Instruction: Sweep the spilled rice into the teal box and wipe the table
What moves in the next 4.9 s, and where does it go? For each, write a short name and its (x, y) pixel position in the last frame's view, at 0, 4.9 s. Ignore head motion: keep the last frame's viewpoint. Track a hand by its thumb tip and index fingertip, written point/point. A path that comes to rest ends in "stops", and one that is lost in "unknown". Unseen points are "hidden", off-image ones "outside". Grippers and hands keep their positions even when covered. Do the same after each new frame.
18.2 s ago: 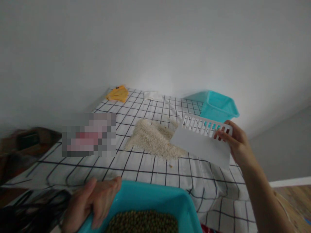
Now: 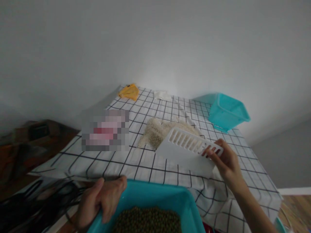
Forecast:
white slotted plastic scraper: (188, 151) outside
right hand: (207, 147)/(211, 153) outside

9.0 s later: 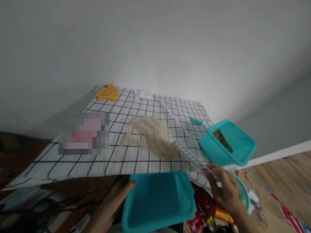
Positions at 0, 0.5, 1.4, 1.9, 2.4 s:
white slotted plastic scraper: (193, 162) (186, 188) (187, 165) (174, 194) (187, 135)
teal plastic box: (158, 201) (156, 202) (151, 204) (150, 204) (149, 204)
right hand: (209, 171)/(205, 178) (211, 215)/(200, 214) (204, 176)/(200, 184) (206, 219)/(197, 218) (196, 140)/(196, 145)

